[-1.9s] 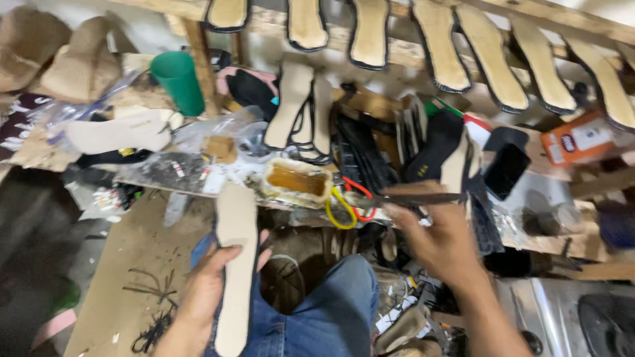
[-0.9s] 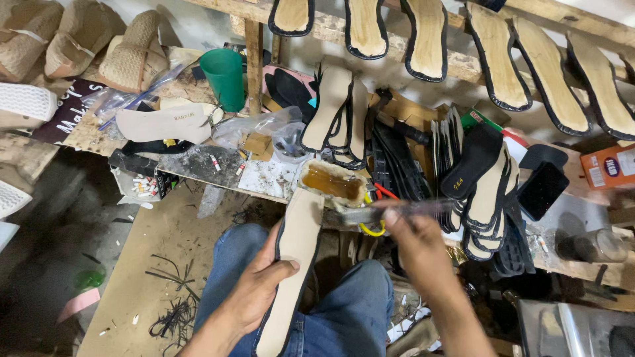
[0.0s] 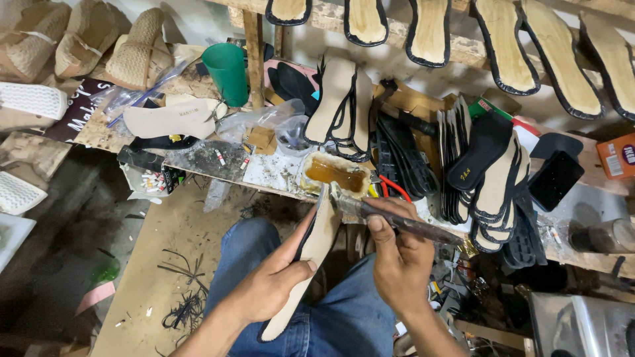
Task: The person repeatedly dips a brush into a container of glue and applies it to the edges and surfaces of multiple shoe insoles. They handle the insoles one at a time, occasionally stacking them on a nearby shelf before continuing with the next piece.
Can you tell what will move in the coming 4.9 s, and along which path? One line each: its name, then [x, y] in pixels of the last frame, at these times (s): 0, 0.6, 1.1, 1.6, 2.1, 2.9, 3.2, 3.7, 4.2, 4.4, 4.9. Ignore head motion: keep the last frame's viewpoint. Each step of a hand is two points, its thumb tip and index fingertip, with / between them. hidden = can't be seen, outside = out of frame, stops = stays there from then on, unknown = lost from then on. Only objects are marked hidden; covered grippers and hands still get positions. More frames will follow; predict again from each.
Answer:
glue brush with dark handle: [397, 220] [349, 273] [353, 285] [330, 298] [341, 268] [329, 248] [366, 166] [395, 185] [392, 226] [379, 221] [351, 269]
beige insole with black edging: [308, 260] [300, 259] [293, 257] [290, 261] [298, 273] [274, 197] [276, 221] [282, 208] [313, 213] [316, 229] [304, 201]
left hand: [313, 266]/[316, 209] [278, 226]/[309, 197] [273, 232]/[296, 197] [271, 234]/[294, 201] [271, 228]/[308, 216] [277, 228]/[287, 194] [271, 239]/[262, 214] [276, 260]/[276, 205] [295, 279]/[306, 210] [301, 283]/[315, 215] [272, 232]/[302, 191]
right hand: [373, 218]/[370, 203] [336, 276]/[321, 261] [332, 278]/[325, 257] [318, 301]/[308, 280] [322, 272]/[314, 251] [306, 275]/[332, 226] [351, 177]/[351, 170] [381, 184]/[373, 197] [360, 220]/[358, 205] [347, 219]/[343, 202] [318, 281]/[313, 262]

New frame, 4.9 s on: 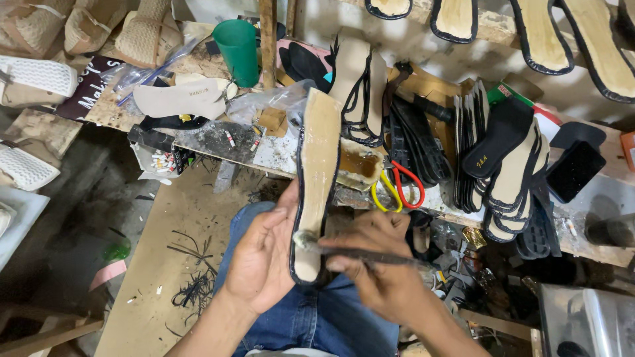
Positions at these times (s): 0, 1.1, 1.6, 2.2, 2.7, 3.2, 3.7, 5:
glue brush with dark handle: [362, 254] [361, 241] [351, 291] [354, 268] [349, 266] [377, 233] [542, 269] [531, 235]
beige insole with black edging: [316, 184] [315, 191] [279, 171] [285, 172] [313, 198] [292, 181] [484, 177] outside
left hand: [283, 214]/[314, 174] [290, 222]/[313, 182] [278, 211]/[270, 163] [280, 218]/[271, 170] [275, 222]/[308, 185] [306, 219]/[282, 183] [293, 221]/[297, 192] [333, 121]/[331, 92]
right hand: [328, 265]/[323, 245] [335, 241]/[331, 223] [346, 303]/[330, 274] [329, 282]/[327, 267] [337, 275]/[325, 251] [352, 258]/[393, 206] [504, 282]/[558, 260] [509, 227]/[511, 212]

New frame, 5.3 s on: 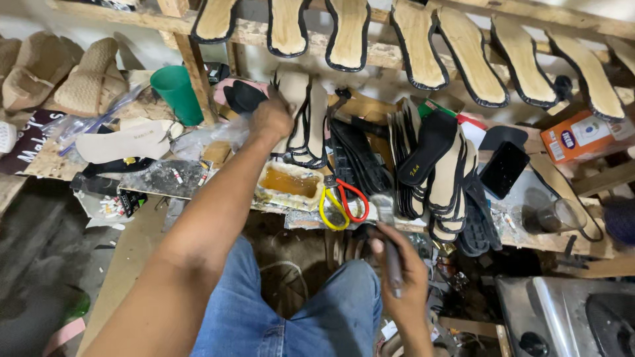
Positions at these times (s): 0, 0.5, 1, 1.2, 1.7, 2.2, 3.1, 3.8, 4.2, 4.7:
glue brush with dark handle: [391, 253] [346, 182] [338, 141] [339, 142] [339, 134] [334, 123] [320, 99] [356, 125] [334, 199] [302, 201]
stack of beige black-edged insoles: [302, 117] [305, 114] [304, 116] [306, 119] [306, 122] [300, 116] [287, 104] [309, 167] [222, 183] [203, 199]
left hand: [291, 108]/[272, 96] [321, 127]/[270, 84] [312, 89]/[277, 115] [320, 106]/[305, 117] [324, 108]/[322, 119] [319, 113]/[285, 96] [301, 106]/[269, 78] [283, 180]/[259, 140] [246, 233]/[223, 198] [260, 237]/[267, 222]
right hand: [374, 248]/[380, 226] [341, 186]/[348, 165] [338, 150]/[341, 125] [330, 150]/[342, 128] [324, 144]/[347, 115] [317, 140]/[340, 112] [305, 132]/[334, 89] [320, 148]/[353, 121] [343, 222]/[356, 182] [295, 250]/[319, 186]

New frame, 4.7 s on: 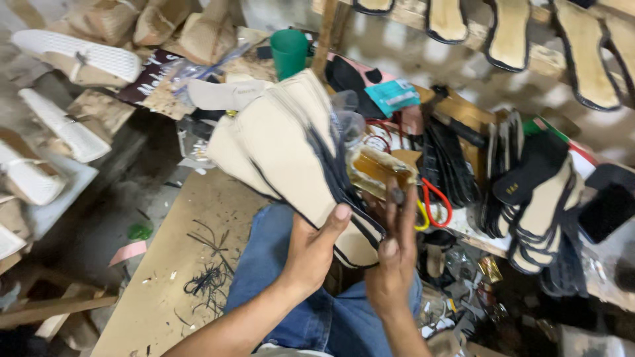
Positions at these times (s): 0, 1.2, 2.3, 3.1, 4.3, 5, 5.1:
glue brush with dark handle: [397, 193] [370, 230] [409, 167] [453, 193] [439, 209] [422, 237] [415, 245]
stack of beige black-edged insoles: [298, 167] [322, 204] [289, 243] [310, 225] [327, 239] [321, 231] [324, 216]
beige insole with black edging: hidden hidden [306, 246] [323, 229] [343, 249] [333, 240] [338, 225]
left hand: [341, 217]/[345, 203] [319, 226]/[329, 211] [287, 243]/[307, 227] [300, 224]/[328, 214] [326, 254]/[343, 237] [310, 226]/[338, 223] [321, 209]/[342, 216]
right hand: [386, 240]/[413, 182] [342, 264]/[391, 213] [398, 177]/[402, 170] [442, 194]/[430, 204] [412, 207]/[413, 194] [405, 225]/[406, 207] [393, 239]/[393, 222]

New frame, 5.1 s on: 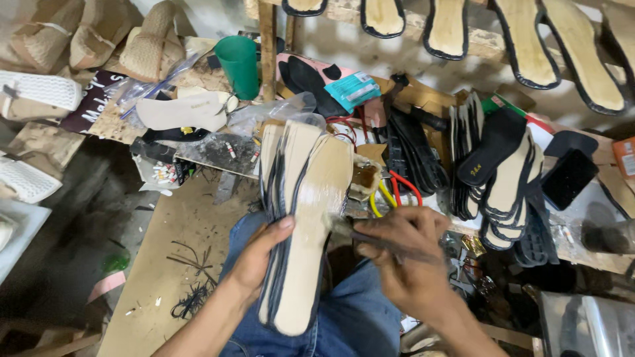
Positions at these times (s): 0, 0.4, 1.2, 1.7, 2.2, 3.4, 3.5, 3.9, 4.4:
glue brush with dark handle: [387, 243] [417, 192] [379, 232] [384, 289] [368, 308] [337, 321] [349, 325] [345, 232] [399, 222]
stack of beige black-edged insoles: [298, 223] [320, 212] [310, 224] [283, 208] [282, 211] [281, 217] [266, 215] [257, 180] [252, 197]
beige insole with black edging: [314, 230] [335, 221] [321, 233] [299, 212] [297, 215] [295, 223] [283, 219] [285, 173] [354, 169]
left hand: [293, 218]/[317, 220] [315, 205]/[337, 203] [304, 198]/[331, 217] [278, 195]/[306, 197] [274, 208]/[302, 209] [279, 207]/[303, 208] [261, 202]/[282, 199] [282, 188]/[272, 167] [251, 194]/[264, 179]
right hand: [365, 239]/[363, 222] [392, 194]/[391, 183] [351, 239]/[349, 233] [362, 298]/[350, 285] [344, 322]/[338, 303] [340, 331]/[314, 299] [342, 331]/[326, 299] [325, 265]/[365, 194] [367, 246]/[419, 193]

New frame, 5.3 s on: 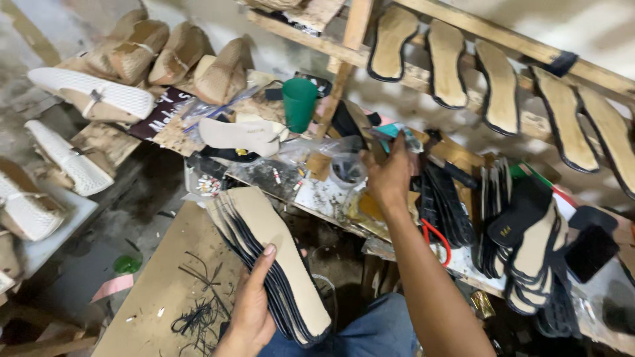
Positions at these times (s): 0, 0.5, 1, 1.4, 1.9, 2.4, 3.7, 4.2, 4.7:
glue brush with dark handle: [389, 138] [395, 149] [390, 139] [376, 131] [410, 207] [446, 209] [433, 251] [430, 253] [436, 249]
stack of beige black-edged insoles: [272, 263] [264, 259] [293, 225] [267, 244] [292, 256] [303, 262] [330, 278] [324, 273] [327, 274]
beige insole with black edging: [361, 121] [369, 138] [365, 131] [349, 132] stops
left hand: [272, 248]/[289, 243] [262, 245]/[281, 238] [290, 211]/[314, 209] [263, 227]/[286, 223] [280, 241]/[312, 240] [293, 252]/[322, 252] [330, 288]/[333, 265] [314, 265]/[326, 267] [321, 263]/[335, 259]
right hand: [362, 152]/[404, 129] [367, 163]/[410, 137] [361, 153]/[407, 128] [354, 145]/[388, 124] [399, 217]/[404, 209] [432, 212]/[432, 221] [410, 247]/[405, 233] [413, 263]/[406, 245] [414, 246]/[415, 232]

